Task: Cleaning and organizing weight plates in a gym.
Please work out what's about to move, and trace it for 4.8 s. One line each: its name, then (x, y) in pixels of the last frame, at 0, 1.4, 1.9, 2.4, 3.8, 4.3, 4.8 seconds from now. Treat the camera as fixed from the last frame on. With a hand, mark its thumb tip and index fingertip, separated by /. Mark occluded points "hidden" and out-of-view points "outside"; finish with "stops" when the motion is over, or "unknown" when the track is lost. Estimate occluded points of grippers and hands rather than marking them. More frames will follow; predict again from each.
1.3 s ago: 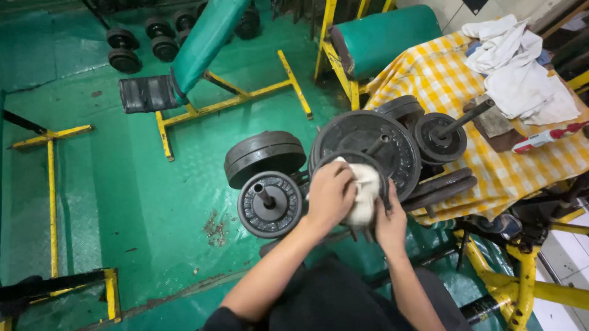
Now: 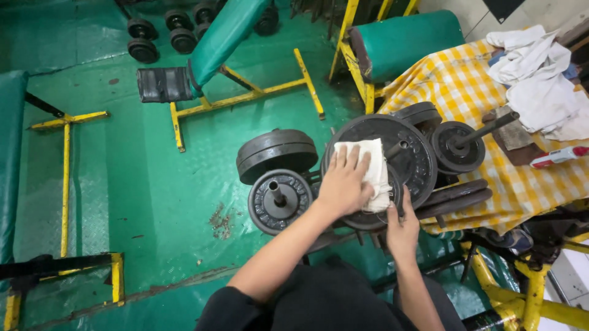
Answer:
off-white cleaning cloth: (364, 173) (364, 203) (369, 184) (370, 199) (359, 179) (339, 199) (321, 163)
left hand: (369, 186)/(367, 153) (372, 214)/(368, 182) (377, 171)/(372, 146) (371, 200)/(369, 171) (326, 188)/(308, 176) (312, 187)/(319, 181) (310, 180)/(337, 186)
right hand: (390, 205)/(402, 185) (393, 201)/(404, 184) (391, 202)/(403, 184) (391, 202)/(402, 182) (343, 184)/(370, 166) (332, 217)/(334, 189) (317, 160)/(321, 148)

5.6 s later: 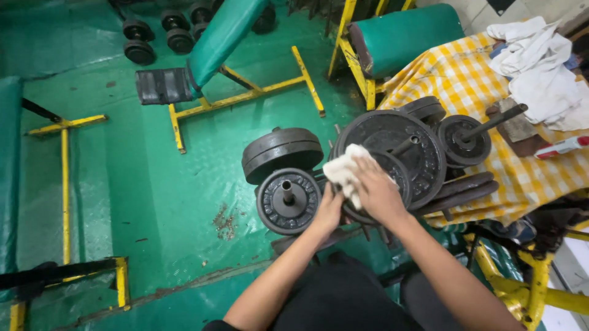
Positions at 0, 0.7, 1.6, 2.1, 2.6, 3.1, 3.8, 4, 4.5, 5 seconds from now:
small black weight plate: (372, 188) (369, 185) (376, 183) (375, 182) (373, 183) (373, 181) (371, 179) (368, 176) (375, 177) (373, 171)
off-white cleaning cloth: (350, 172) (399, 189) (365, 168) (388, 166) (386, 206) (353, 203) (365, 155) (398, 178) (351, 169) (374, 196)
left hand: (342, 191)/(339, 178) (342, 182)/(344, 184) (331, 174)/(355, 176) (328, 173)/(355, 176) (325, 171)/(354, 176) (319, 170)/(349, 175) (327, 169)/(348, 170) (331, 170)/(341, 169) (325, 167)/(352, 168) (326, 158)/(356, 164)
right hand: (354, 184)/(349, 167) (398, 205)/(403, 187) (359, 186)/(361, 162) (376, 170)/(382, 154) (391, 227)/(385, 206) (349, 226)/(350, 202) (369, 162)/(376, 148) (399, 188)/(405, 170) (353, 174)/(356, 152) (373, 217)/(373, 193)

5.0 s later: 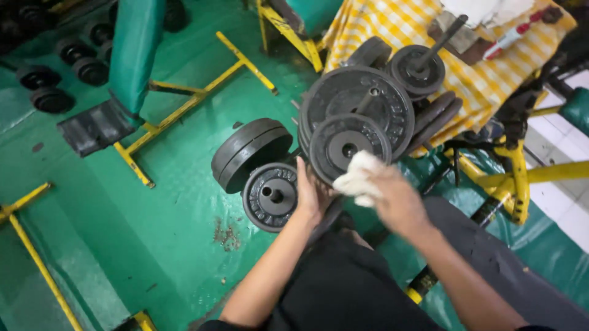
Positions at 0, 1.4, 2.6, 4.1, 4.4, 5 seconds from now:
small black weight plate: (350, 152) (355, 154) (354, 152) (410, 154) (394, 143) (401, 155)
off-white cleaning cloth: (361, 178) (314, 132) (390, 159) (424, 133) (406, 129) (423, 133)
left hand: (299, 157)/(331, 150) (294, 168)/(316, 159) (323, 158)/(330, 151) (405, 167)/(392, 158) (397, 158)/(384, 141) (392, 168)/(379, 155)
right hand: (368, 199)/(359, 176) (309, 146)/(301, 126) (393, 163)/(400, 144) (443, 139)/(427, 117) (439, 124)/(417, 116) (436, 120)/(431, 124)

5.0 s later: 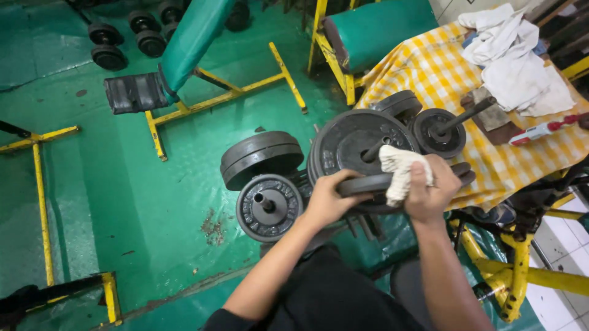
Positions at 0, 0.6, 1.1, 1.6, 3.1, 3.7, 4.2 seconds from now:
small black weight plate: (379, 186) (396, 184) (406, 201) (399, 193) (395, 180) (398, 174) (401, 202)
off-white cleaning cloth: (403, 171) (420, 172) (420, 186) (422, 177) (415, 163) (416, 163) (436, 183)
left hand: (369, 196)/(362, 181) (393, 193)/(383, 179) (395, 213)/(395, 191) (392, 202)/(381, 187) (387, 196)/(381, 176) (401, 185)/(384, 171) (381, 208)/(380, 188)
right hand: (416, 162)/(414, 166) (453, 173)/(437, 163) (436, 174)/(427, 173) (437, 183)/(453, 179) (428, 149)/(419, 155) (438, 156)/(423, 160) (465, 178)/(445, 176)

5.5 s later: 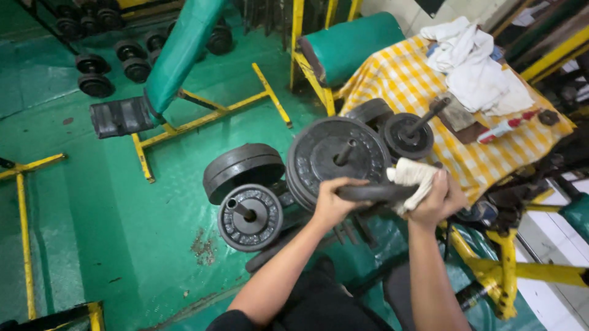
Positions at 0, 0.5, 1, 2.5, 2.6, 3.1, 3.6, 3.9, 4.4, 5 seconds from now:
small black weight plate: (379, 194) (378, 178) (370, 191) (384, 198) (382, 194) (369, 191) (360, 198) (357, 200) (366, 194) (383, 227)
off-white cleaning cloth: (413, 180) (382, 174) (400, 177) (411, 179) (402, 175) (378, 175) (376, 182) (367, 176) (402, 175) (426, 247)
left hand: (370, 205)/(368, 185) (377, 186)/(354, 180) (362, 203)/(358, 179) (362, 208)/(359, 189) (370, 202)/(370, 174) (361, 201)/(365, 182) (352, 213)/(354, 181) (345, 212)/(356, 185) (354, 213)/(364, 183) (354, 238)/(375, 228)
right hand: (444, 173)/(427, 175) (391, 162)/(391, 162) (423, 163)/(413, 172) (444, 175)/(431, 170) (432, 171)/(419, 167) (381, 168)/(387, 172) (376, 175)/(383, 181) (359, 181)/(370, 180) (403, 178)/(428, 169) (418, 248)/(415, 234)

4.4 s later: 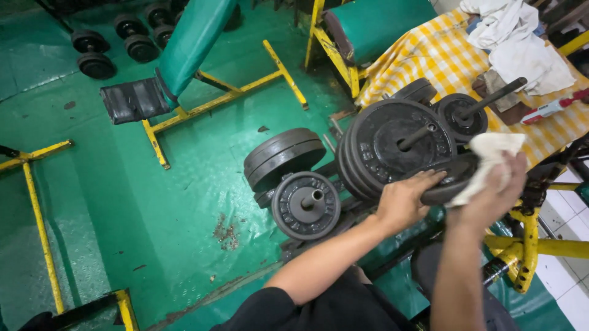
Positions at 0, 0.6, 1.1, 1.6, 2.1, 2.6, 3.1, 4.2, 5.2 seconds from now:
small black weight plate: (445, 181) (444, 211) (421, 201) (404, 186) (412, 178) (404, 177) (400, 179) (399, 173) (402, 172)
off-white cleaning cloth: (490, 161) (485, 229) (464, 217) (447, 200) (518, 168) (423, 165) (396, 163) (421, 159) (404, 170)
left hand: (427, 200)/(442, 170) (420, 224)/(448, 215) (381, 218)/(363, 193) (378, 188)/(386, 192) (384, 174)/(383, 179) (372, 169)/(376, 175) (365, 167)/(376, 174) (367, 170)/(368, 169) (363, 168)/(374, 167)
right hand: (498, 165)/(518, 153) (477, 230)/(469, 216) (453, 221)/(448, 201) (442, 198)/(447, 191) (525, 172)/(539, 164) (404, 168)/(406, 158) (377, 167)/(381, 158) (407, 171)/(416, 152) (379, 184)/(377, 166)

